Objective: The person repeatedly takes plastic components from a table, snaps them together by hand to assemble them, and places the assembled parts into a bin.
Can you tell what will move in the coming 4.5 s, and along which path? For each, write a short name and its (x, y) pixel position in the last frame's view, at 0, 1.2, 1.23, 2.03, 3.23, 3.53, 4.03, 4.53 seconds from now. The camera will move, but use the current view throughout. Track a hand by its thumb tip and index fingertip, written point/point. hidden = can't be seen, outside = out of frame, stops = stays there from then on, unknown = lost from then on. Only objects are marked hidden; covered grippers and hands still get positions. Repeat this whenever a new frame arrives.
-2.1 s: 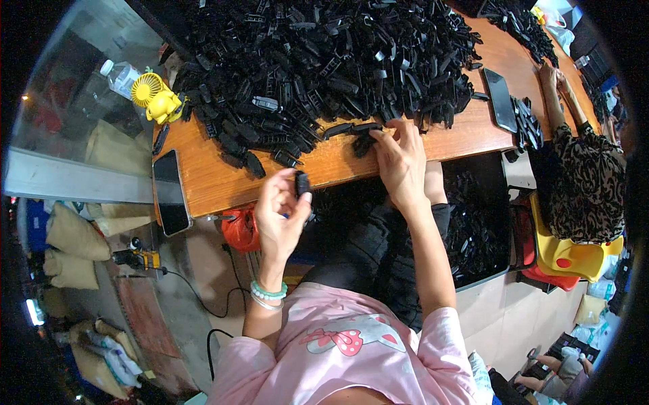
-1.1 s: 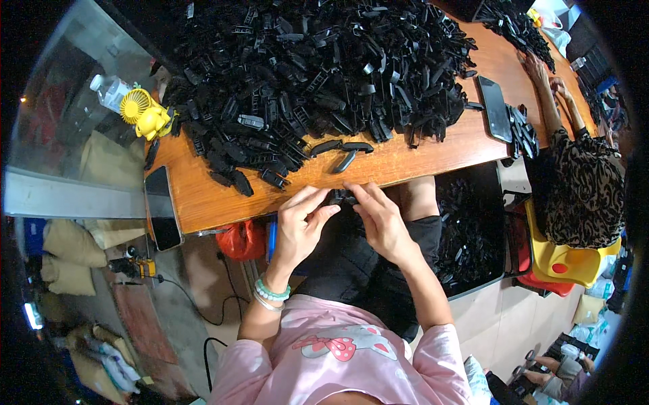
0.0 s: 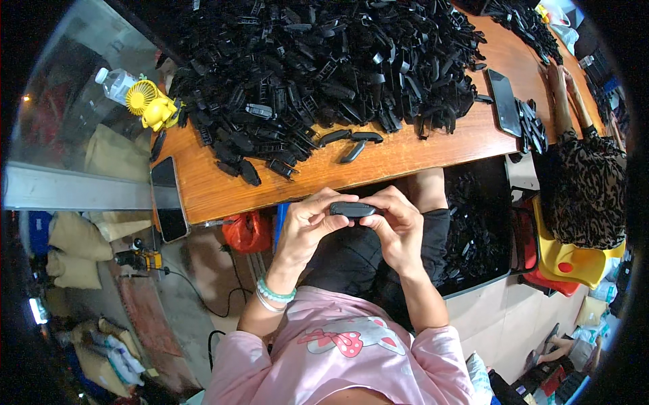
black plastic buckle cover: (280, 168) (291, 200) (294, 199) (325, 221) hidden hidden hidden hidden
black plastic buckle frame: (353, 152) (356, 176) (352, 180) (341, 223) hidden hidden hidden hidden
black plastic buckle cover: hidden (274, 165) (274, 165) (274, 165) (281, 166) (283, 180) (312, 203) (321, 212)
black plastic buckle frame: (367, 137) (367, 137) (367, 137) (367, 137) (367, 137) (369, 152) (332, 202) (336, 213)
left hand: (349, 220)/(353, 195) (297, 194)/(285, 179) (303, 196)/(294, 182) (329, 227)/(323, 209) (274, 173)/(272, 155) (286, 184)/(275, 172) (325, 210)/(318, 192) (324, 220)/(317, 200)
right hand: (358, 214)/(359, 200) (361, 176)/(358, 146) (359, 181)/(354, 149) (345, 230)/(336, 204) (366, 163)/(366, 149) (371, 147)/(376, 135) (342, 206)/(335, 191) (337, 224)/(330, 196)

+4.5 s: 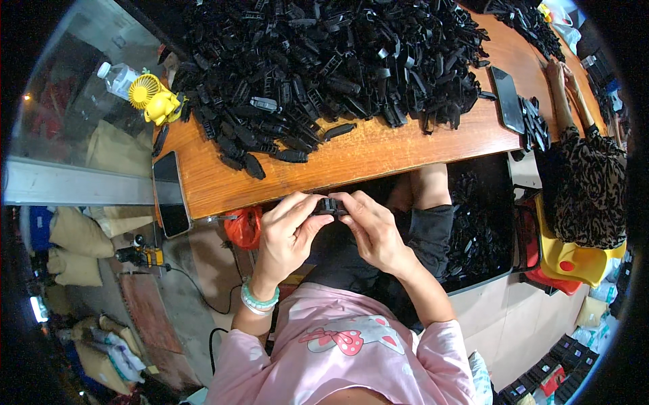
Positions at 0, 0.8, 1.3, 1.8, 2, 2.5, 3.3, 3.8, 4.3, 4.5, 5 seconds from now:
black plastic buckle cover: (292, 156) (292, 156) (293, 161) (318, 198) (320, 201) (318, 204) hidden hidden hidden hidden hidden
black plastic buckle frame: (339, 131) (339, 131) (342, 149) (335, 193) (336, 202) (332, 207) hidden hidden hidden hidden hidden
black plastic buckle cover: hidden hidden hidden hidden hidden hidden hidden hidden (344, 167) (344, 174) (351, 195)
black plastic buckle frame: hidden hidden hidden hidden hidden hidden hidden hidden (384, 126) (398, 130) (375, 195)
left hand: (327, 214)/(320, 194) (324, 207)/(326, 188) (296, 152)/(285, 171) (319, 207)/(312, 187) (318, 208)/(312, 191) (321, 206)/(316, 185) (298, 154)/(293, 146) (351, 171)/(349, 166) (350, 177)/(351, 166) (346, 181)/(346, 164) (351, 201)/(348, 179)
right hand: (340, 219)/(334, 190) (336, 215)/(341, 200) (336, 147)/(343, 134) (340, 203)/(330, 175) (337, 213)/(327, 183) (330, 218)/(328, 184) (381, 87)/(365, 59) (360, 125)/(350, 97) (378, 127)/(381, 108) (393, 131)/(395, 114) (370, 201)/(371, 171)

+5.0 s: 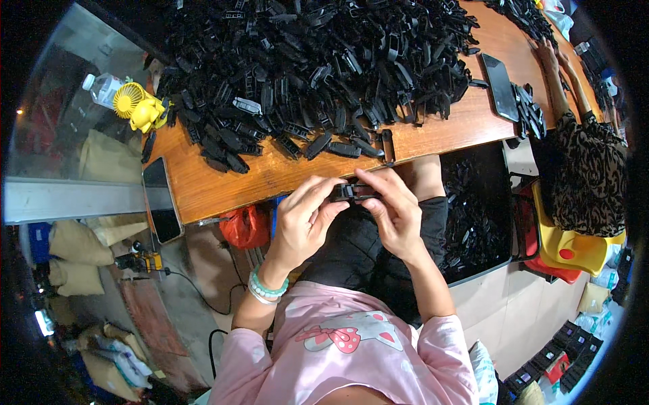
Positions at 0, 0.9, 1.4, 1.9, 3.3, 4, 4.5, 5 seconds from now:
black plastic buckle cover: (341, 192) (354, 203) hidden hidden hidden hidden hidden hidden
black plastic buckle frame: (365, 191) (367, 207) hidden hidden hidden hidden hidden hidden
black plastic buckle cover: (344, 150) (344, 150) (347, 150) (337, 168) (357, 207) hidden hidden hidden
black plastic buckle frame: (388, 147) (388, 147) (386, 143) (416, 152) (371, 211) hidden hidden hidden
black plastic buckle cover: (318, 145) (318, 145) (318, 145) (318, 145) (318, 145) (313, 145) (338, 182) (340, 192)
black plastic buckle frame: (366, 147) (366, 147) (366, 147) (366, 147) (366, 147) (361, 151) (356, 180) (357, 195)
left hand: (341, 199)/(337, 176) (348, 209)/(351, 187) (340, 154)/(342, 139) (331, 174)/(333, 157) (350, 212)/(357, 191) (306, 149)/(305, 141) (339, 192)/(335, 176) (339, 201)/(331, 181)
right hand: (360, 198)/(359, 167) (360, 207)/(362, 191) (389, 167)/(383, 153) (415, 155)/(416, 147) (361, 210)/(366, 197) (359, 148)/(373, 141) (369, 173)/(356, 153) (359, 203)/(352, 179)

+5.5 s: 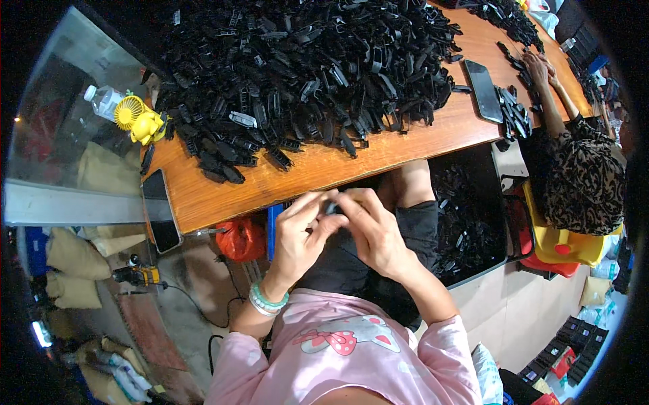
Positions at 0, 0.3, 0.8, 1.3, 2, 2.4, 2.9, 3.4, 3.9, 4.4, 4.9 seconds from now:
black plastic buckle cover: (278, 159) (278, 159) (279, 159) (321, 181) (330, 165) (325, 164) (333, 195) (330, 209) (330, 210) (324, 209) hidden
black plastic buckle frame: hidden hidden hidden (357, 150) (345, 156) (339, 155) (348, 194) (345, 210) (339, 211) (338, 210) hidden
black plastic buckle cover: hidden hidden hidden (291, 146) (291, 146) (291, 146) (291, 146) (291, 146) (291, 146) (291, 146) (289, 159)
left hand: (342, 215)/(334, 195) (328, 216)/(326, 198) (289, 160)/(282, 161) (321, 186)/(310, 167) (337, 167)/(335, 155) (332, 168)/(332, 156) (333, 202)/(328, 185) (330, 214)/(324, 198) (334, 220)/(327, 201) (317, 209)/(323, 193) (292, 163)/(288, 156)
right hand: (345, 221)/(334, 191) (332, 223)/(336, 199) (362, 158)/(359, 148) (355, 155)/(357, 136) (355, 155)/(350, 142) (348, 158)/(339, 138) (348, 205)/(340, 181) (351, 224)/(341, 195) (343, 228)/(332, 198) (333, 217)/(336, 200) (353, 155)/(360, 149)

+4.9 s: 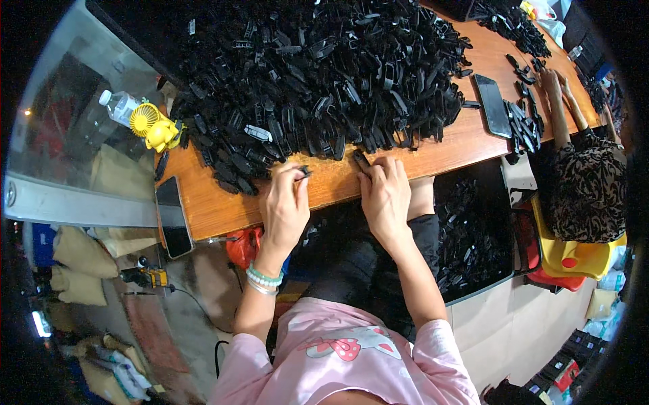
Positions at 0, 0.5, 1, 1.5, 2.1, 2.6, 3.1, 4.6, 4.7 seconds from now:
black plastic buckle cover: (301, 172) (341, 217) (339, 225) (347, 222) hidden hidden hidden hidden hidden
black plastic buckle frame: (362, 162) (369, 212) (351, 226) (360, 223) hidden hidden hidden hidden hidden
black plastic buckle cover: hidden hidden hidden hidden hidden (293, 183) (336, 219) hidden hidden
black plastic buckle frame: hidden hidden hidden hidden hidden (363, 168) (360, 216) hidden hidden
left hand: (303, 175)/(300, 169) (343, 225)/(339, 205) (344, 233)/(335, 215) (339, 226)/(343, 206) (329, 143)/(311, 139) (299, 183)/(289, 175) (344, 232)/(337, 206) (324, 161)/(316, 152) (323, 164)/(316, 156)
right hand: (364, 169)/(370, 163) (360, 224)/(361, 196) (353, 237)/(347, 208) (349, 232)/(354, 208) (348, 132)/(351, 125) (355, 176)/(364, 150) (360, 225)/(352, 198) (369, 120)/(379, 109) (369, 119)/(379, 108)

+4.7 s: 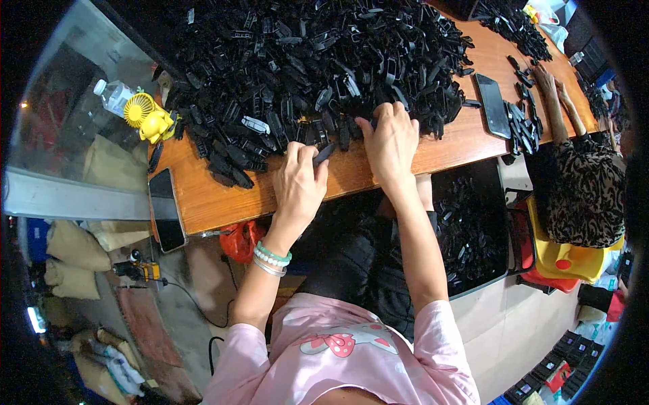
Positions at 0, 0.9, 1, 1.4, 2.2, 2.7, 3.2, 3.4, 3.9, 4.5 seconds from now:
black plastic buckle cover: (323, 154) (336, 199) (337, 202) (342, 204) hidden hidden hidden hidden hidden hidden
black plastic buckle frame: (371, 122) (352, 201) (351, 203) (352, 206) hidden hidden hidden hidden hidden hidden
black plastic buckle cover: hidden (321, 145) (321, 145) (321, 145) (346, 130) (329, 177) (338, 184) (343, 193) (346, 203) hidden
black plastic buckle frame: hidden hidden hidden hidden hidden (365, 123) (355, 185) (354, 195) (358, 206) hidden
left hand: (320, 159)/(313, 150) (338, 208)/(330, 189) (339, 212)/(331, 194) (346, 212)/(338, 196) (346, 137)/(334, 128) (331, 182)/(325, 175) (335, 190)/(334, 175) (339, 200)/(335, 179) (344, 207)/(343, 183) (335, 146)/(351, 132)
right hand: (368, 114)/(378, 104) (352, 209)/(345, 183) (353, 214)/(347, 186) (348, 219)/(347, 187) (360, 153)/(359, 145) (350, 119)/(357, 106) (359, 191)/(352, 165) (356, 206)/(351, 175) (352, 212)/(354, 189) (370, 133)/(369, 126)

